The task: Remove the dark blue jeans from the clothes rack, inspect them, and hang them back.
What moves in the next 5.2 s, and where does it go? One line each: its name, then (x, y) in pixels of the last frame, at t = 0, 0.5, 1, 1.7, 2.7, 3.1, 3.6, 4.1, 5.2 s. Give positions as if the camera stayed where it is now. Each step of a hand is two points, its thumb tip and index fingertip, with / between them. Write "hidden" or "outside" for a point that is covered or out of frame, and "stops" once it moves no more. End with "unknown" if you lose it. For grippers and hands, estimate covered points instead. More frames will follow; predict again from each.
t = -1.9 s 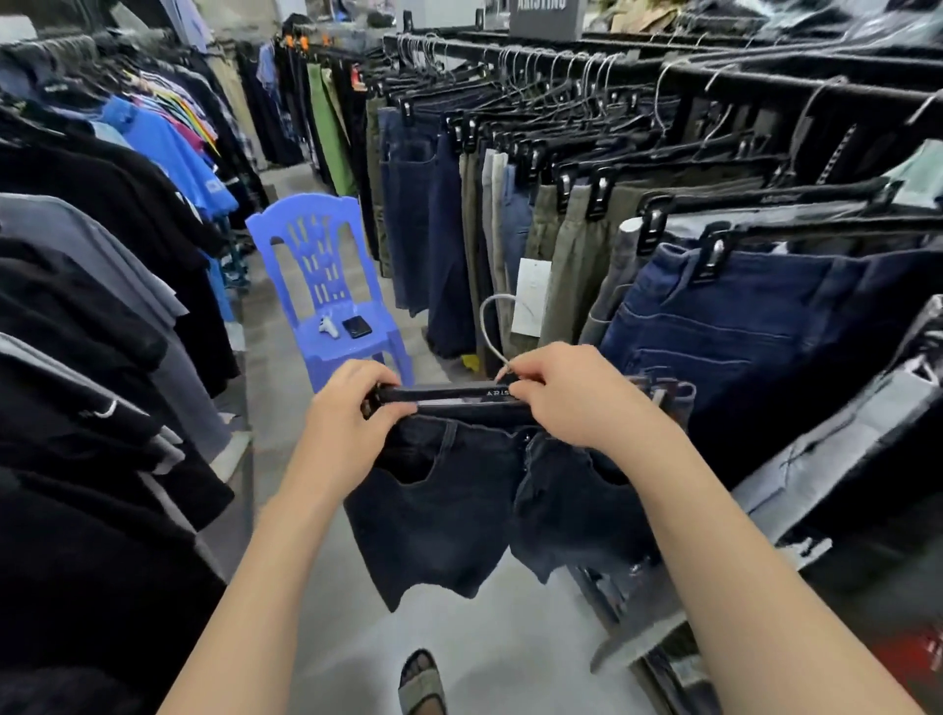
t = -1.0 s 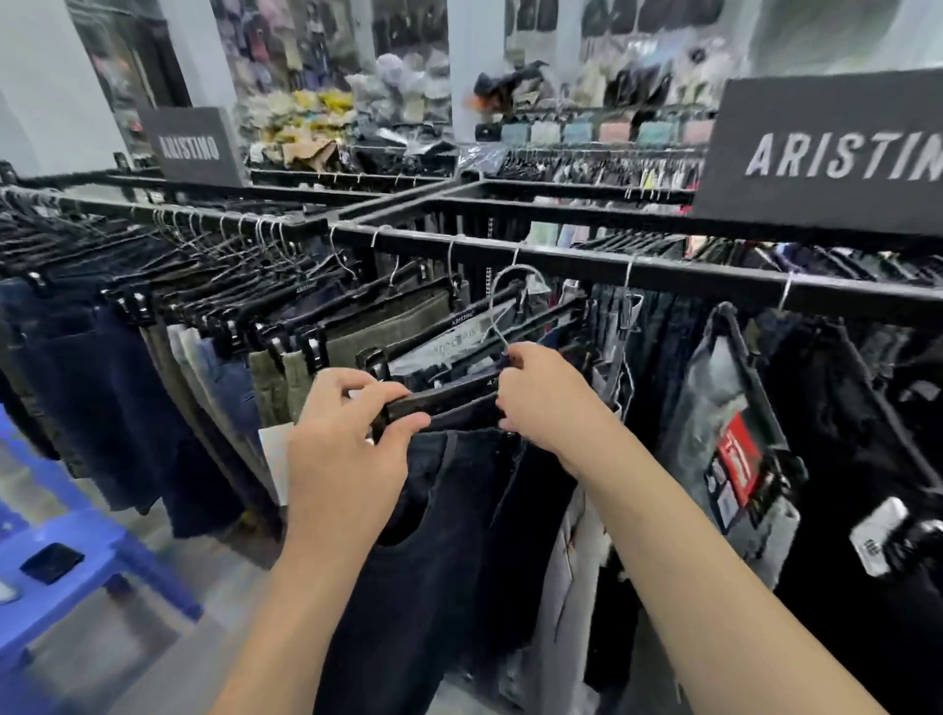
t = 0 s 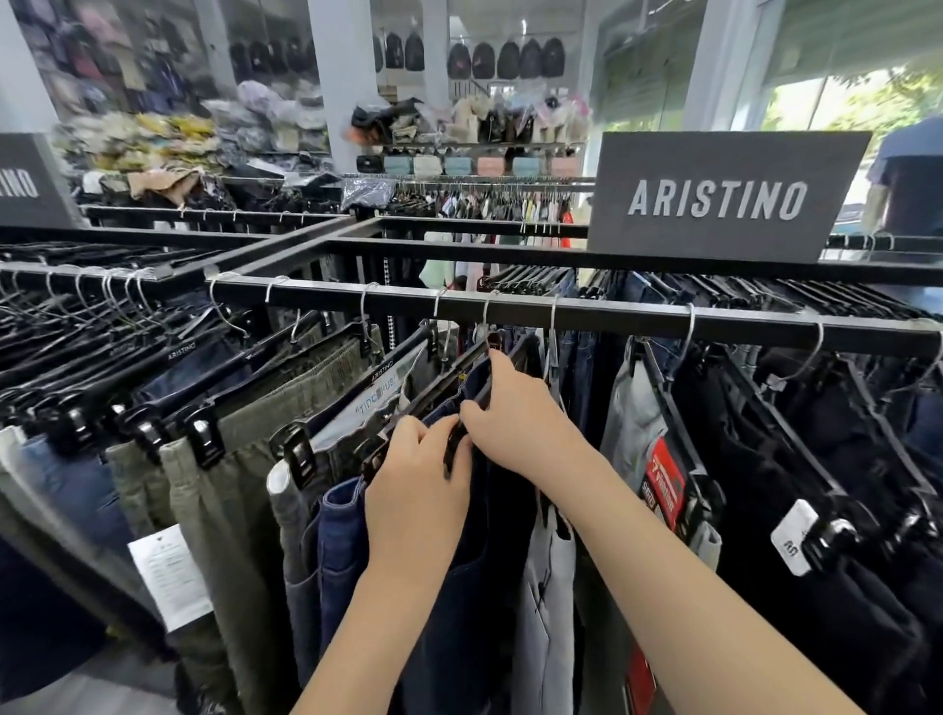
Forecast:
dark washed denim shorts on clip hanger: (483, 553) (474, 576) (526, 564) (599, 570) (574, 575) (553, 570) (511, 548) (504, 544) (468, 531)
dark blue denim shorts on clip hanger: (354, 553) (377, 565) (359, 533) (418, 570) (390, 574) (400, 554) (424, 564) (369, 712) outside
left hand: (464, 441)/(461, 422) (412, 425)/(420, 389) (361, 424)/(375, 394) (440, 492)/(456, 455) (444, 405)/(437, 434) (444, 405)/(445, 410) (446, 434)/(440, 440) (359, 654)/(392, 595) outside
right hand: (468, 398)/(484, 355) (462, 406)/(474, 425) (484, 412)/(482, 412) (447, 428)/(434, 410) (460, 396)/(460, 381) (453, 402)/(462, 389) (450, 411)/(467, 385) (465, 432)/(467, 434) outside

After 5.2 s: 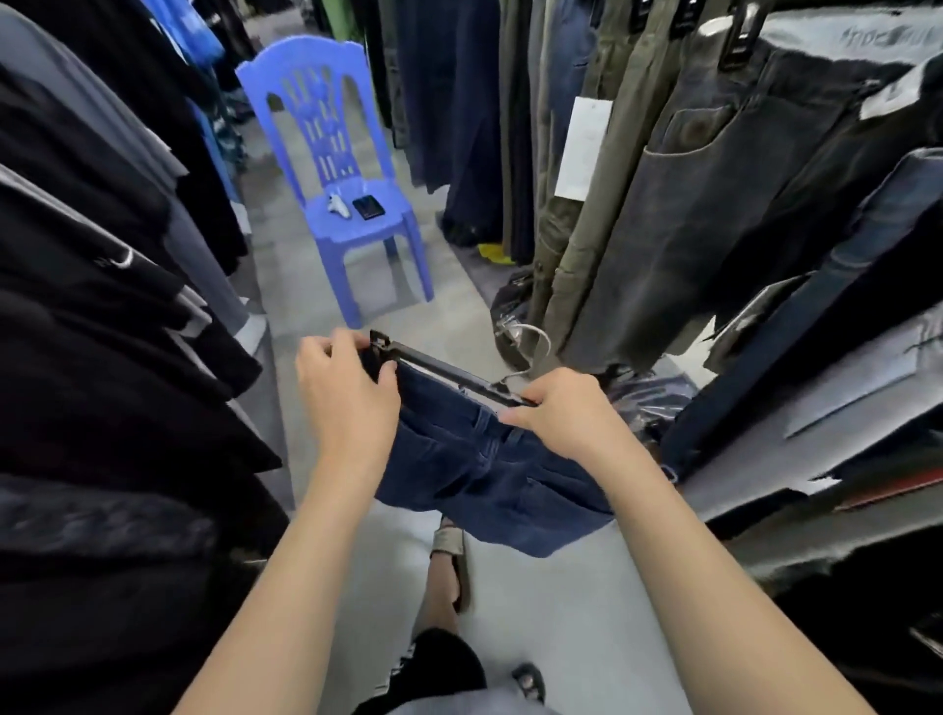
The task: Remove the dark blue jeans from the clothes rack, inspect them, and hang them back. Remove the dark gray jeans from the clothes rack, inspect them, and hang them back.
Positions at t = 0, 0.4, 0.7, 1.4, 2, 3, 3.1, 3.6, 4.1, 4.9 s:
dark blue denim shorts on clip hanger: (486, 472) (469, 469) (442, 489) (523, 403) (626, 249) (789, 148) (793, 147) (754, 160) (827, 206) (747, 190)
dark gray denim shorts on clip hanger: (722, 206) (722, 206) (722, 206) (722, 206) (722, 206) (722, 206) (722, 206) (694, 195) (696, 205) (693, 222)
left hand: (387, 361)/(373, 347) (473, 390)/(481, 400) (457, 413)/(483, 388) (511, 311)/(548, 287) (680, 123)/(750, 80) (938, 22)/outside (940, 18)/outside outside outside outside/(822, 10)
right hand: (498, 412)/(534, 430) (472, 380)/(456, 394) (474, 347)/(446, 386) (592, 272)/(563, 275) (802, 54)/(777, 64) outside outside outside/(923, 26) outside outside

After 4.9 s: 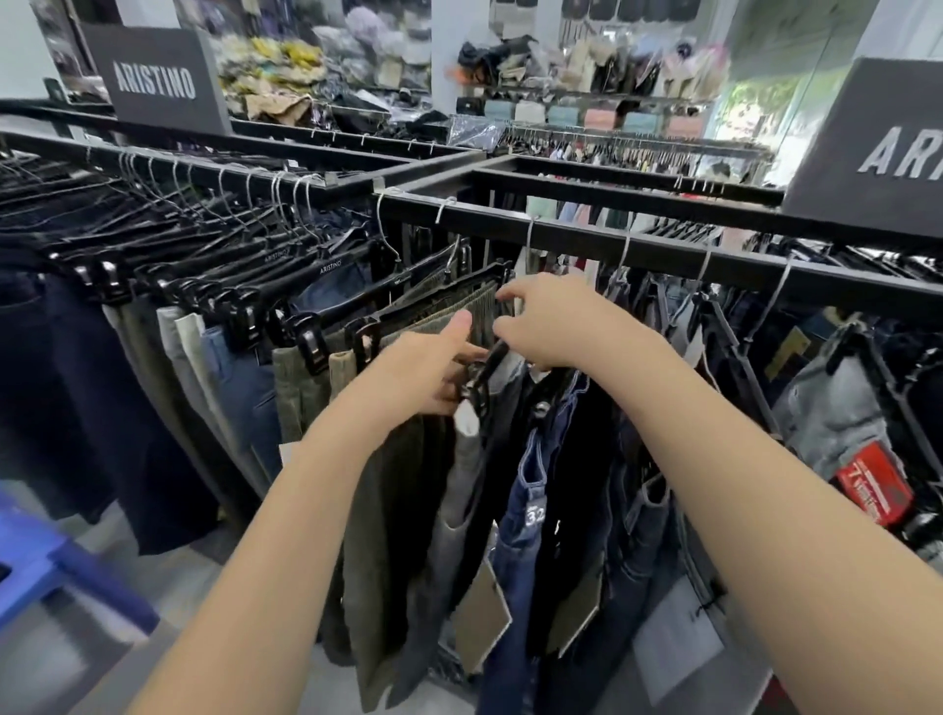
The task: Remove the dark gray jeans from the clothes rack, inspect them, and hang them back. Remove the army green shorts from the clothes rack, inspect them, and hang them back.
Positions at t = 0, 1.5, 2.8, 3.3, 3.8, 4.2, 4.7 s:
dark blue denim shorts on clip hanger: (530, 538) (594, 498) (577, 542) stops
dark gray denim shorts on clip hanger: (464, 501) (471, 463) outside (390, 629) (457, 471) (472, 480) (489, 495)
army green shorts on clip hanger: (390, 516) (390, 516) (390, 516) (390, 516) (390, 516) (333, 452) (325, 441)
left hand: (468, 310)/(489, 363) (522, 334)/(500, 340) outside (421, 438)/(394, 455) (508, 311)/(500, 318) (421, 311)/(443, 292) (384, 310)/(397, 291)
right hand: (496, 314)/(496, 308) (572, 322)/(558, 346) (372, 608)/(358, 603) (429, 387)/(438, 339) (508, 282)/(501, 313) (506, 307)/(510, 335) (525, 330)/(520, 326)

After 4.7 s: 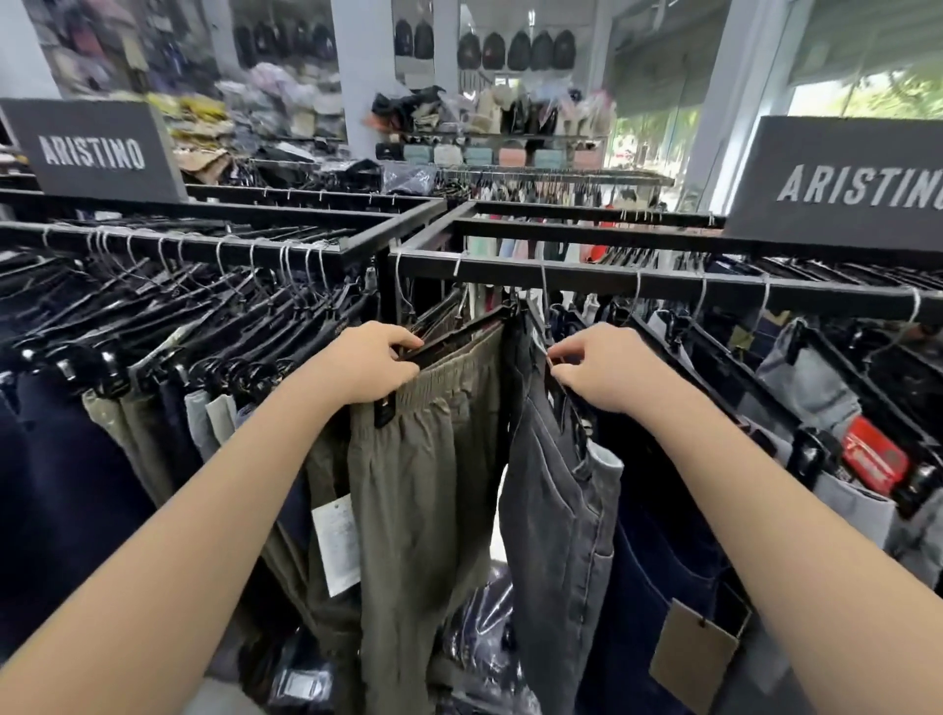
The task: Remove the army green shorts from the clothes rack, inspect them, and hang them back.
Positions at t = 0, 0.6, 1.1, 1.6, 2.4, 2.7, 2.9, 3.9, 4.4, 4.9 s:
dark gray denim shorts on clip hanger: (560, 523) (550, 502) stops
army green shorts on clip hanger: (427, 501) (517, 503) (513, 512) (481, 541) outside outside outside outside outside (424, 558)
left hand: (423, 363)/(426, 342) (457, 462)/(463, 428) (433, 438)/(446, 417) (404, 492)/(424, 479) outside outside/(287, 707) outside outside outside (268, 400)/(235, 410)
right hand: (560, 364)/(549, 360) (524, 375)/(505, 360) (526, 372)/(502, 354) (481, 371)/(486, 370) (548, 642)/(496, 607) (580, 695)/(534, 645) outside/(571, 702) (443, 697)/outside (400, 508)/(383, 488) (423, 338)/(418, 299)

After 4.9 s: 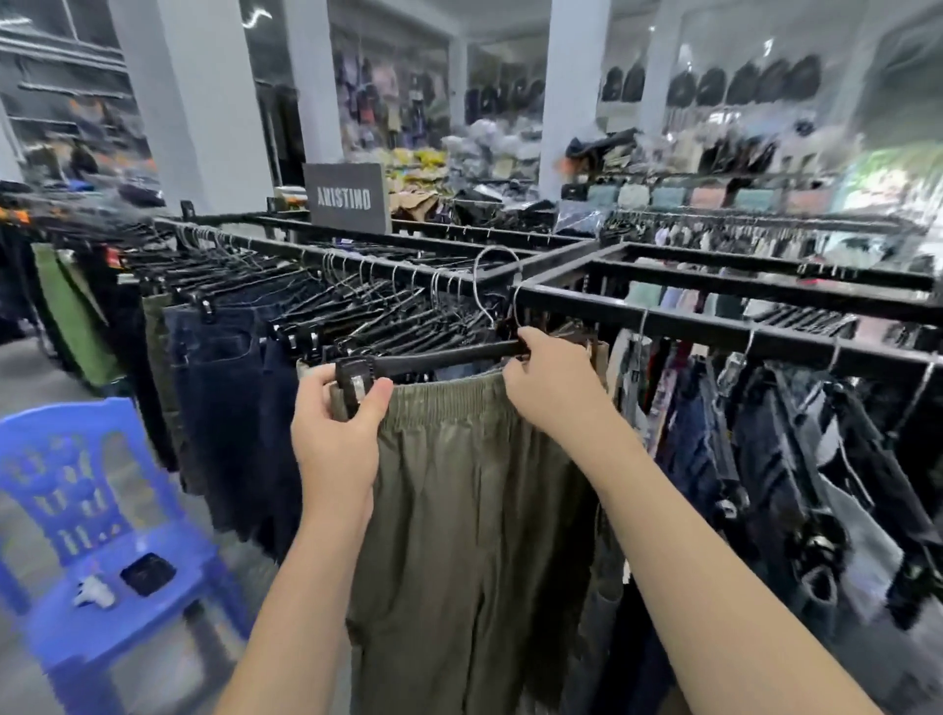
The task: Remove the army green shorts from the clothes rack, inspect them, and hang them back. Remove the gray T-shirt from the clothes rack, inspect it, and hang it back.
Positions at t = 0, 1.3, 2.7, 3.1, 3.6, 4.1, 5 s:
dark gray denim shorts on clip hanger: (611, 560) (611, 560) (593, 531) (645, 482) hidden hidden hidden
army green shorts on clip hanger: (464, 531) (502, 486) (526, 492) (576, 477) hidden hidden hidden
left hand: (383, 379)/(359, 379) (503, 405)/(520, 390) (557, 379)/(587, 370) outside unknown
right hand: (510, 358)/(518, 326) (555, 375)/(566, 383) (619, 390)/(610, 409) outside unknown

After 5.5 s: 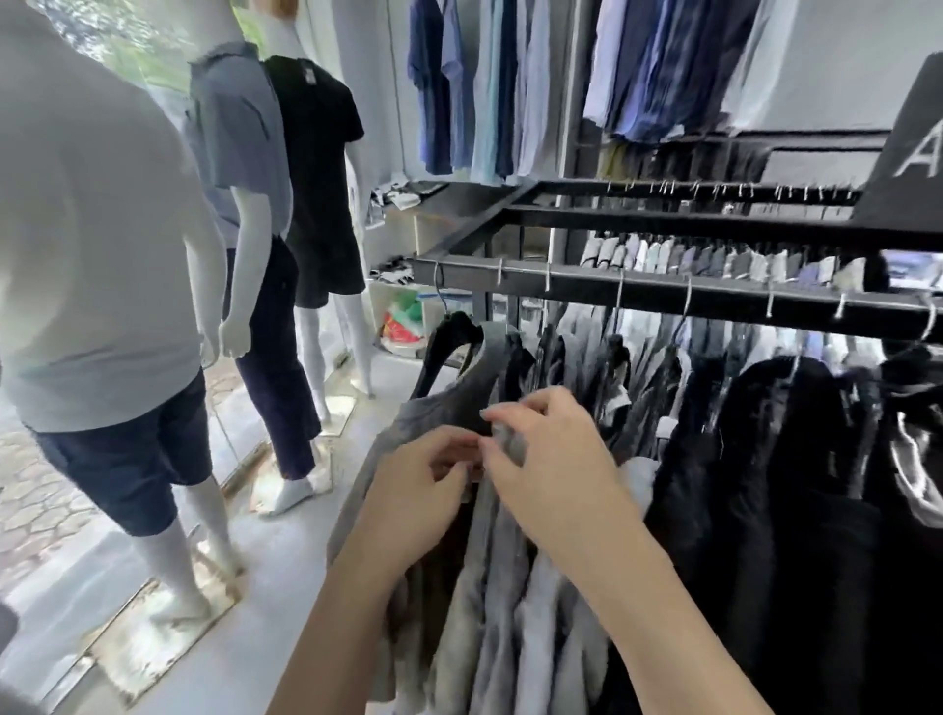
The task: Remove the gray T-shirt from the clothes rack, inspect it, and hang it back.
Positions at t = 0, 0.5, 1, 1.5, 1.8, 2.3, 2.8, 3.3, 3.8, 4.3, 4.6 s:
gray tie-dye T-shirt with black drawstring: (471, 575) (471, 575) (432, 600) (404, 557) (408, 527) (423, 610) outside outside outside outside outside
gray mottled T-shirt: (508, 590) (519, 561) (522, 593) (511, 619) (509, 592) (496, 654) outside stops
left hand: (463, 462)/(493, 441) (365, 422)/(394, 399) (482, 479)/(468, 422) (432, 450)/(431, 397) (444, 427)/(444, 401) (445, 512)/(450, 481) outside outside outside unknown
right hand: (485, 432)/(480, 404) (563, 457)/(527, 430) (563, 457)/(524, 432) (574, 451)/(531, 429) (571, 448)/(531, 430) (551, 459)/(522, 459) (471, 511)/(454, 483) outside outside outside outside

